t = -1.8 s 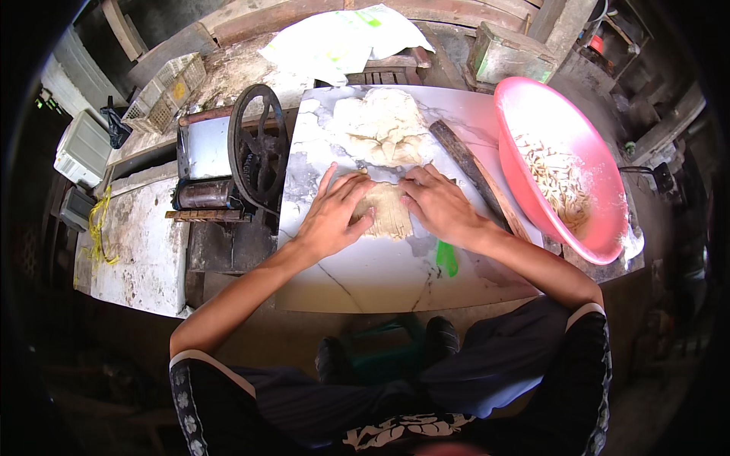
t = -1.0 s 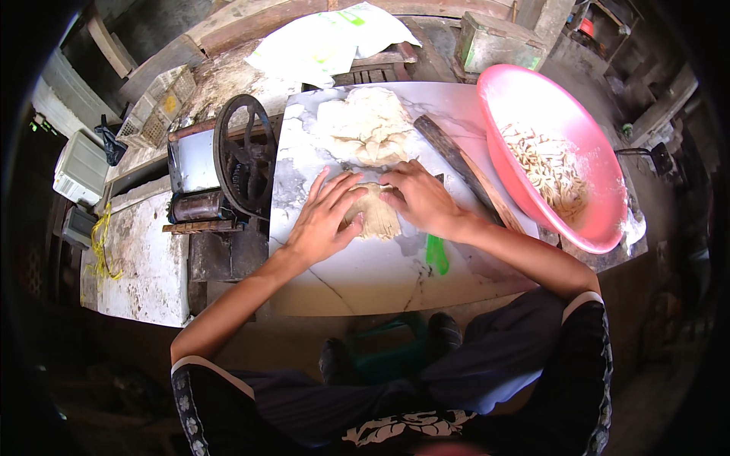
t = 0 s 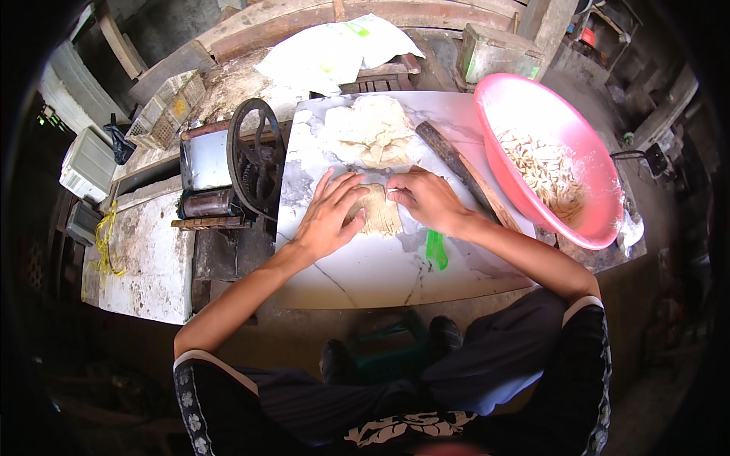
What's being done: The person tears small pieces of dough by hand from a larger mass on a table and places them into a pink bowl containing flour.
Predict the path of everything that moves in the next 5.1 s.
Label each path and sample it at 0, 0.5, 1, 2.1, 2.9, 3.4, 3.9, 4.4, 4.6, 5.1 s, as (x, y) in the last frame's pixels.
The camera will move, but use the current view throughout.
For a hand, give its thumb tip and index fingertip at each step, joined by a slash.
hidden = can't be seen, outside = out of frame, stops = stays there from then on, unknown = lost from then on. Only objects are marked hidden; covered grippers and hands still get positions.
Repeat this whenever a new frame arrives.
small bunch of dough strips: (394, 210) (400, 216) (410, 221) (470, 177) (492, 183) (496, 180) (504, 172) (479, 165) (492, 173) (491, 182)
left hand: (362, 219)/(365, 196) (398, 238)/(405, 224) (414, 232)/(420, 228) (472, 169)/(472, 169) (489, 178)/(485, 171) (500, 176)/(500, 169) (489, 158)/(489, 156) (481, 147)/(479, 149) (484, 157)/(482, 152) (488, 173)/(492, 166)
right hand: (394, 199)/(393, 194) (409, 207)/(402, 196) (427, 212)/(421, 200) (488, 166)/(484, 154) (504, 184)/(502, 176) (511, 188)/(508, 180) (562, 175)/(551, 169) (558, 172)/(535, 176) (516, 179)/(511, 181) (503, 186)/(503, 177)

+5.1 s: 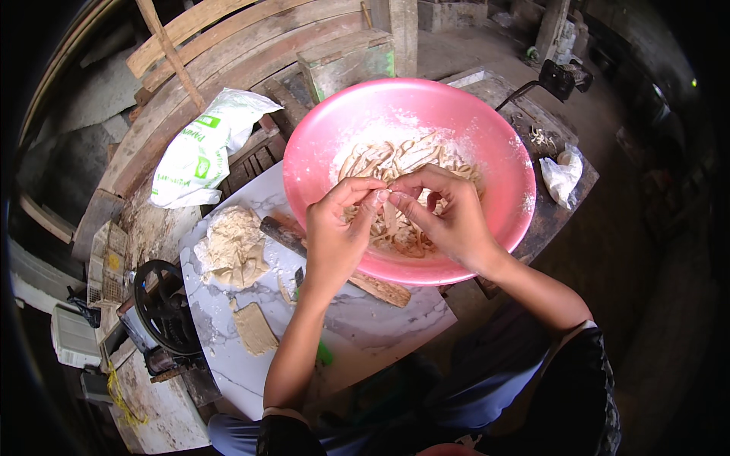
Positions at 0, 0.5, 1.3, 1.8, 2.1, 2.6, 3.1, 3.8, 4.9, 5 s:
small bunch of dough strips: (387, 207) (392, 185) (366, 201) (390, 213) (398, 228) (403, 209) hidden hidden hidden hidden
left hand: (380, 200)/(382, 188) (377, 199)/(378, 188) (359, 196)/(357, 186) (378, 209)/(378, 198) (387, 220)/(390, 206) (387, 221)/(392, 208) (391, 227)/(388, 206) (384, 207)/(383, 201) (300, 301)/(284, 275) (306, 296)/(289, 270)
right hand: (401, 204)/(398, 193) (432, 167)/(428, 163) (473, 164)/(467, 166) (401, 230)/(407, 215) (408, 229)/(409, 207) (450, 209)/(438, 198) (442, 211)/(439, 200) (411, 202)/(406, 193) (352, 290)/(333, 274) (346, 284)/(329, 267)

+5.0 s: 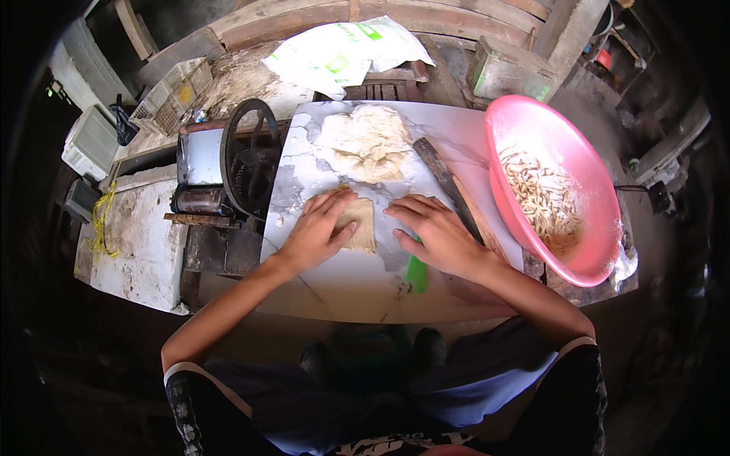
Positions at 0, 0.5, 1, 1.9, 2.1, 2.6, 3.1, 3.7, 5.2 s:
small bunch of dough strips: hidden hidden hidden (384, 224) (385, 225) (384, 224) (366, 207) (376, 192) (480, 198)
left hand: (354, 231)/(354, 198) (378, 236)/(378, 202) (367, 234)/(369, 200) (358, 224)/(360, 195) (367, 230)/(370, 201) (385, 232)/(392, 225) (370, 214)/(377, 211) (378, 197)/(385, 195) (478, 203)/(476, 199)
right hand: (399, 241)/(393, 218) (396, 221)/(394, 207) (393, 221)/(390, 207) (382, 210)/(378, 204) (381, 208)/(377, 201) (380, 204)/(375, 197) (374, 201)/(369, 190) (378, 179)/(374, 161) (487, 198)/(484, 195)

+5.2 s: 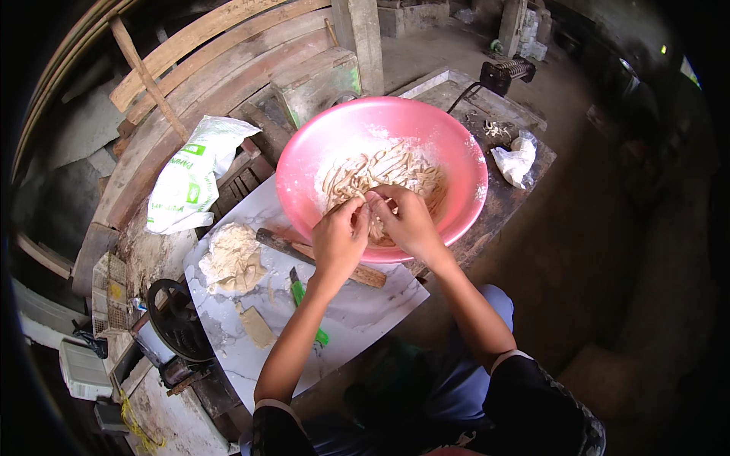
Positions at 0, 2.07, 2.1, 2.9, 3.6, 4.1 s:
left hand: (368, 211)/(366, 208) (295, 280)/(292, 269) (289, 286)/(286, 275) (326, 298)/(298, 276) stops
right hand: (372, 202)/(370, 199) (332, 263)/(325, 251) (329, 268)/(321, 256) (326, 284)/(316, 274) (325, 278)/(317, 269) (324, 277)/(320, 272)

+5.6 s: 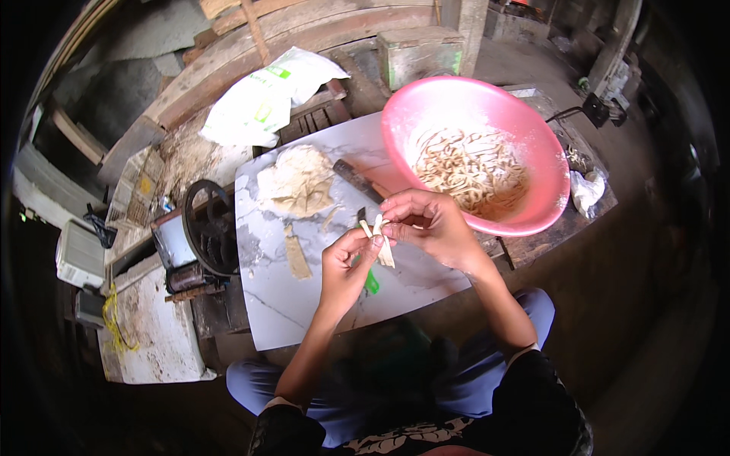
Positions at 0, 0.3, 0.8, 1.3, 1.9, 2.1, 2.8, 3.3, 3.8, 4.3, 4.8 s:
small bunch of dough strips: (381, 241) (399, 200) (437, 178) (446, 194) (442, 188) (448, 190) (450, 187) (445, 192) (448, 185) (446, 191) (443, 196)
left hand: (381, 243)/(385, 234) (397, 199)/(400, 191) (439, 178)/(438, 176) (446, 191)/(446, 189) (445, 183)/(445, 186) (451, 186)/(450, 190) (448, 182)/(447, 179) (443, 182)/(445, 179) (437, 176)/(439, 174) (438, 177)/(436, 174) (444, 185)/(446, 175)
right hand: (388, 233)/(384, 210) (439, 189)/(443, 172) (483, 181)/(486, 172) (450, 190)/(455, 184) (480, 194)/(487, 181) (466, 194)/(468, 182) (470, 187)/(469, 179) (454, 197)/(457, 187) (488, 187)/(489, 180) (487, 185)/(495, 181) (451, 196)/(452, 187)

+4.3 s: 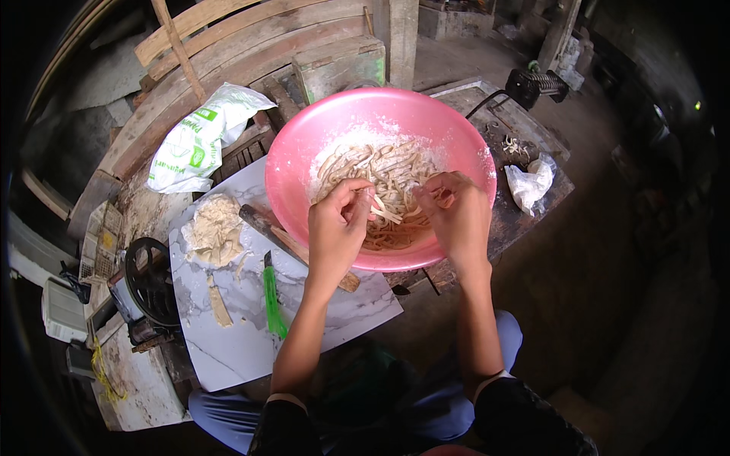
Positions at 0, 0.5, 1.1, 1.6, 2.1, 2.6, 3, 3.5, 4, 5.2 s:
flat sliced dough sheet: (218, 304) (218, 304) (218, 304) (218, 304) (218, 304) (218, 304) (218, 304) (218, 304) (218, 304) (233, 307)
small bunch of dough strips: (382, 209) (380, 214) (381, 206) (380, 202) (380, 177) hidden hidden hidden hidden hidden
left hand: (371, 196)/(370, 193) (378, 203)/(380, 193) (377, 199)/(375, 188) (369, 186)/(369, 176) (377, 190)/(372, 178) (363, 214)/(360, 180) (297, 261)/(290, 241) (281, 289)/(261, 258) (299, 285)/(273, 249) (314, 280)/(313, 269)
right hand: (426, 195)/(435, 189) (388, 214)/(390, 203) (420, 200)/(423, 192) (385, 217)/(382, 202) (423, 190)/(426, 182) (383, 205)/(384, 193) (311, 249)/(307, 232) (322, 289)/(314, 272) (307, 272)/(297, 253) (311, 275)/(298, 270)

